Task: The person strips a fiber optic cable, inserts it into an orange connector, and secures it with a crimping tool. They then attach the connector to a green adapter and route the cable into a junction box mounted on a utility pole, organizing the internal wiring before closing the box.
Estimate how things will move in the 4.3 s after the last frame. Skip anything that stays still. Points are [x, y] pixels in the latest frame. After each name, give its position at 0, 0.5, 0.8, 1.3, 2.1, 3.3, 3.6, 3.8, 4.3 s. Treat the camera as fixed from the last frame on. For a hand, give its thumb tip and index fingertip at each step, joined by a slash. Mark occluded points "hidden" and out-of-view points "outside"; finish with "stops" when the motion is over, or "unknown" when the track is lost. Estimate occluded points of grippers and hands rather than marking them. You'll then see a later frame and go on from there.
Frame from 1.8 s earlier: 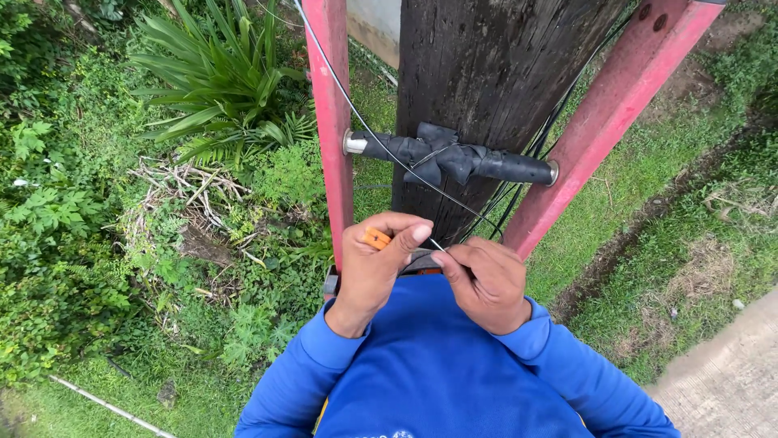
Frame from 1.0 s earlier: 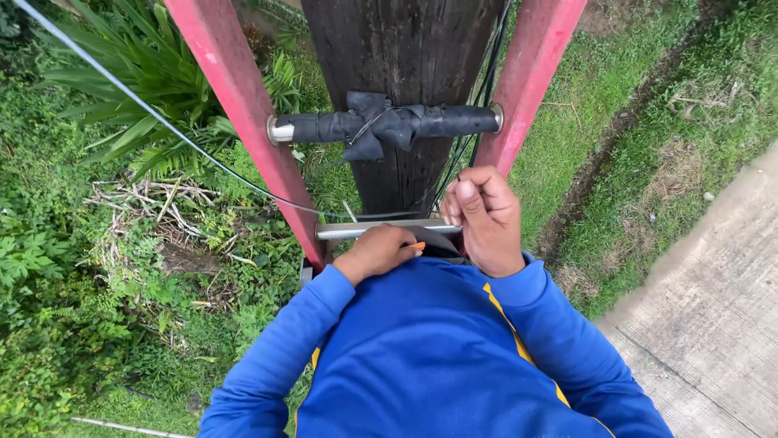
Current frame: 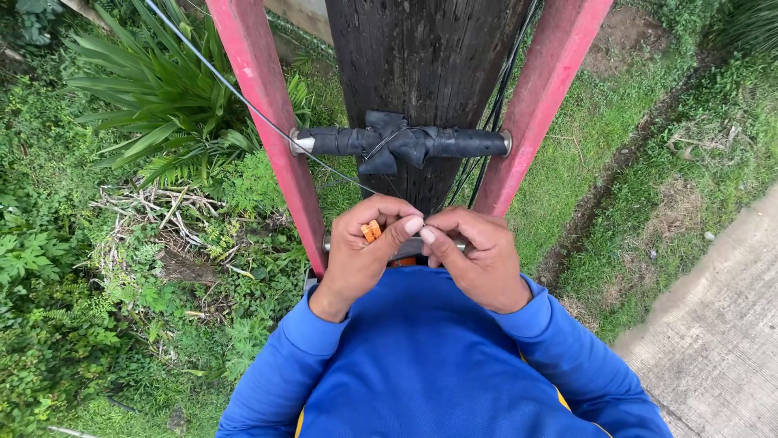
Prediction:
thin black fiber optic cable: [328, 168] [270, 288] [247, 217] [263, 218] [239, 194] [236, 172] [239, 177] [242, 169] [245, 158]
long orange fiber holder guide: [371, 231] [360, 227] [350, 229] [360, 234] [320, 225] [319, 229] [315, 231] [316, 227] [321, 221]
small orange connector cap: hidden hidden [366, 211] [371, 210] [365, 206] [379, 202] [375, 199] [370, 194] [358, 183]
green and white fiber connector: hidden hidden [360, 225] [370, 229] hidden [337, 218] [335, 221] [334, 217] [333, 207]
left hand: [415, 224]/[415, 217] [392, 216]/[395, 208] [337, 183]/[358, 193] [358, 194]/[380, 171] [361, 213]/[361, 202] [368, 210]/[373, 197] [373, 213]/[374, 199] [373, 208]/[369, 196] [363, 192]/[359, 189]
right hand: [429, 232]/[426, 231] [408, 238]/[402, 238] [412, 230]/[406, 230] [377, 217]/[379, 205] [397, 212]/[397, 204] [381, 217]/[384, 208] [382, 210]/[381, 203] [377, 206]/[378, 192] [366, 208]/[362, 194]

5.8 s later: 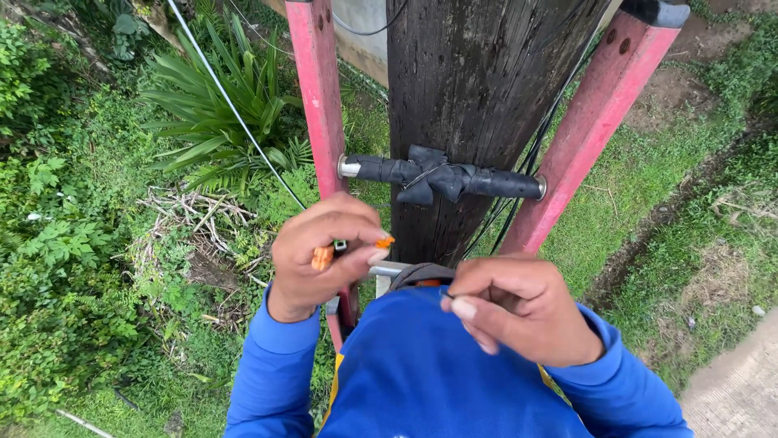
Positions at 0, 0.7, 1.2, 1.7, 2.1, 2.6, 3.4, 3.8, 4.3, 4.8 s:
thin black fiber optic cable: [280, 178] [407, 152] [438, 139] [420, 146] [413, 150] [424, 149] [291, 128] [287, 222] [288, 216] [294, 197]
long orange fiber holder guide: [322, 257] [358, 261] [361, 260] [366, 253] [361, 252] [362, 249] [375, 238] [386, 255] [379, 249] [382, 261]
small orange connector cap: [384, 242] [418, 241] [418, 236] [415, 226] [409, 227] [404, 228] [423, 232] [423, 256] [417, 243] [417, 240]
green and white fiber connector: [339, 246] [361, 249] [375, 252] [379, 247] [373, 245] [373, 243] [392, 245] [403, 246] [396, 240] hidden
left hand: [387, 249]/[383, 232] [413, 250]/[412, 238] [418, 247]/[414, 232] [414, 232]/[413, 222] [405, 233]/[404, 223] [401, 234]/[399, 227] [413, 232]/[426, 231] [427, 265]/[428, 252] [409, 249]/[427, 240] [423, 252]/[426, 250]
right hand: [460, 308]/[456, 320] [425, 253]/[432, 244] [422, 238]/[428, 236] [420, 229]/[426, 229] [413, 232]/[415, 228] [403, 247]/[409, 234] [437, 246]/[438, 260] [445, 257]/[447, 280] [441, 252]/[434, 274] [439, 250]/[431, 272]

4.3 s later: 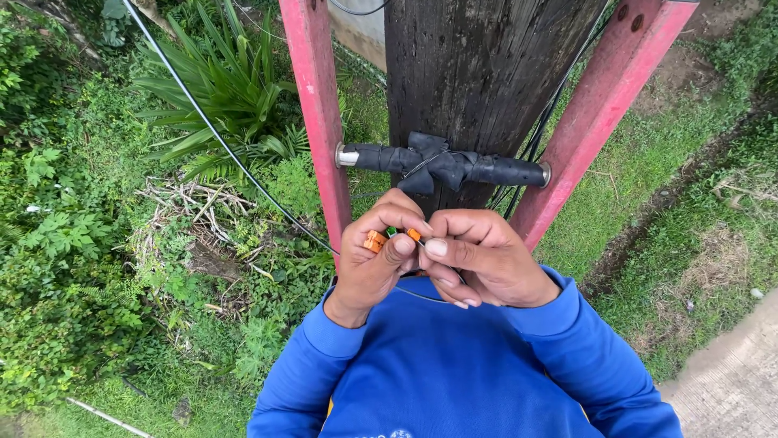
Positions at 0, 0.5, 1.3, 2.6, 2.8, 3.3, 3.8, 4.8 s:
thin black fiber optic cable: [280, 208] [285, 189] [327, 149] [243, 212] [255, 190] [260, 162] [317, 137] [388, 131]
long orange fiber holder guide: [374, 241] [378, 253] [361, 246] [402, 233] [400, 227] [408, 216] [391, 199] [402, 193]
small orange connector cap: [413, 234] [413, 231] [416, 233] [463, 181] [485, 172] [450, 172] [408, 180] hidden
green and white fiber connector: [391, 231] hidden hidden hidden [338, 246] [345, 232] [352, 218] [358, 219]
left hand: [405, 240]/[423, 230] [419, 243]/[423, 241] [416, 245]/[411, 230] [405, 251]/[393, 220] [385, 241]/[372, 218] [405, 235]/[405, 208] [387, 207]/[390, 183] [406, 204]/[405, 177]
right hand: [438, 242]/[432, 264] [437, 240]/[428, 263] [425, 244]/[420, 242] [427, 230]/[425, 228] [445, 218]/[444, 219] [419, 224]/[420, 224] [435, 224]/[434, 206] [421, 216]/[430, 215]

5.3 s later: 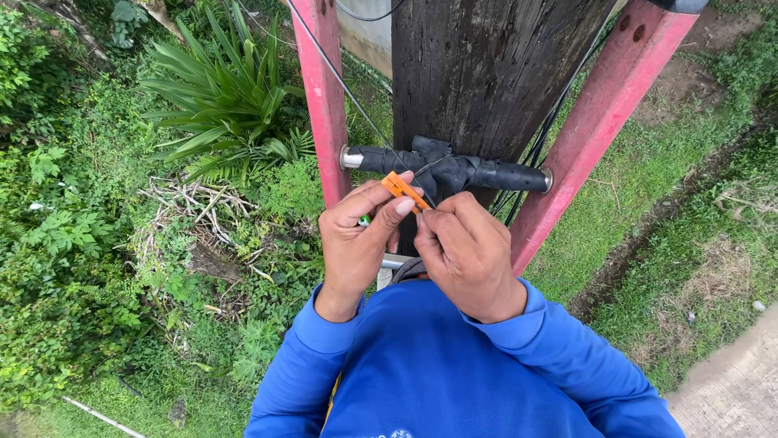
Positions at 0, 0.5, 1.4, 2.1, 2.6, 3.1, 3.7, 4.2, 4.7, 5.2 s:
thin black fiber optic cable: [379, 135] [408, 184] [205, 266] [223, 261] [257, 231] [242, 242] [197, 255] [287, 185] [266, 96] [141, 193]
long orange fiber holder guide: [405, 192] [384, 206] [385, 239] [404, 244] [409, 243] [432, 271] [424, 271] [388, 251] [349, 229] [304, 218]
green and white fiber connector: [363, 220] hidden hidden hidden hidden [393, 267] hidden hidden hidden hidden
orange fiber cleaver tool: hidden [430, 276] [430, 277] [497, 263] [496, 303] [467, 245] [429, 249] [391, 209] [341, 176] [302, 159]
left hand: [407, 200]/[411, 182] [386, 212]/[390, 208] [386, 246]/[387, 242] [406, 252]/[405, 258] [410, 247]/[409, 253] [429, 277]/[431, 277] [421, 274]/[405, 253] [402, 237]/[398, 204] [361, 205]/[344, 166] [327, 184]/[319, 144]
right hand: [420, 218]/[427, 219] [456, 241]/[456, 230] [442, 296]/[429, 266] [508, 275]/[483, 253] [506, 324]/[486, 281] [494, 266]/[454, 220] [473, 252]/[427, 224] [443, 202]/[404, 204] [404, 208]/[412, 173] [375, 181]/[376, 157]

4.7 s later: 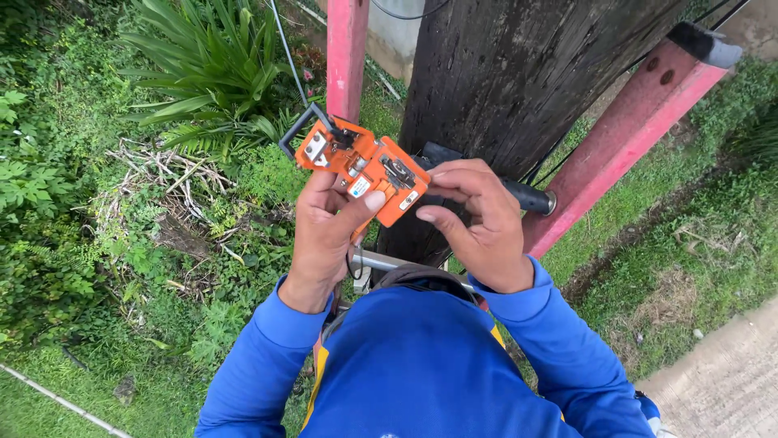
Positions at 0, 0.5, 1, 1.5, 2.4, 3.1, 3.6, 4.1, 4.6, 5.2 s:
thin black fiber optic cable: [294, 75] [148, 162] [227, 99] [184, 130] [209, 136] [187, 165] [137, 227] [180, 216] [186, 209] [204, 195]
long orange fiber holder guide: [362, 226] [321, 210] [324, 208] [328, 193] [327, 172] [359, 185] [315, 141] [357, 132] stops
green and white fiber connector: hidden hidden [299, 178] [299, 162] hidden hidden hidden hidden hidden hidden
orange fiber cleaver tool: [365, 170] [324, 148] [330, 146] [335, 123] [341, 111] [390, 167] [466, 310] [444, 267] [441, 281] [454, 295]
left hand: [379, 202]/[364, 160] [350, 177]/[346, 134] [354, 174]/[346, 130] [358, 160]/[346, 98] [354, 143]/[346, 98] [370, 192]/[345, 172] [316, 146]/[312, 155] [359, 137]/[353, 140] [354, 135]/[348, 139] [352, 140]/[345, 142]
right hand: [429, 212]/[441, 177] [402, 181]/[409, 156] [415, 171]/[398, 159] [407, 167]/[382, 148] [401, 156]/[406, 125] [403, 137]/[409, 127] [487, 268]/[484, 272] [448, 264]/[451, 263] [444, 282]/[459, 268] [459, 317]/[455, 283]

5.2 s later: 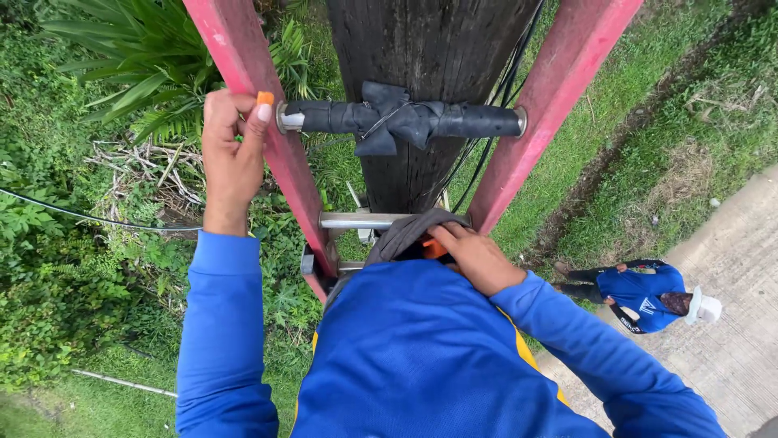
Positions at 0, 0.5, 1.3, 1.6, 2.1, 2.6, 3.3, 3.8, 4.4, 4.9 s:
thin black fiber optic cable: [109, 221] [181, 21] [316, 153] [327, 160] [324, 157] [275, 164] [268, 139] [223, 221] [209, 228] [221, 224]
long orange fiber holder guide: [265, 100] [349, 173] [346, 221] [431, 247] hidden hidden hidden hidden hidden hidden
small orange connector cap: hidden hidden [424, 131] [468, 117] [419, 127] [438, 172] [429, 182] [439, 182] [470, 163] [459, 173]
green and white fiber connector: hidden [308, 211] [290, 252] [308, 237] [337, 212] [366, 187] [361, 191] [380, 189] [407, 220] [402, 231]
left hand: [267, 108]/[262, 113] [350, 179]/[337, 170] [327, 219]/[296, 197] [428, 245]/[430, 235] [442, 252]/[447, 239] [412, 178]/[411, 154] [341, 137]/[354, 146] [363, 180]/[352, 164] [391, 226]/[395, 215] [394, 219]/[389, 201]
right hand: [446, 267]/[435, 234] [360, 199]/[366, 181] [435, 164]/[441, 156] [466, 153]/[476, 143] [438, 164]/[441, 149] [449, 194]/[451, 185] [439, 205]/[443, 200] [390, 209]/[395, 188] [424, 200]/[419, 203] [406, 208]/[400, 210]

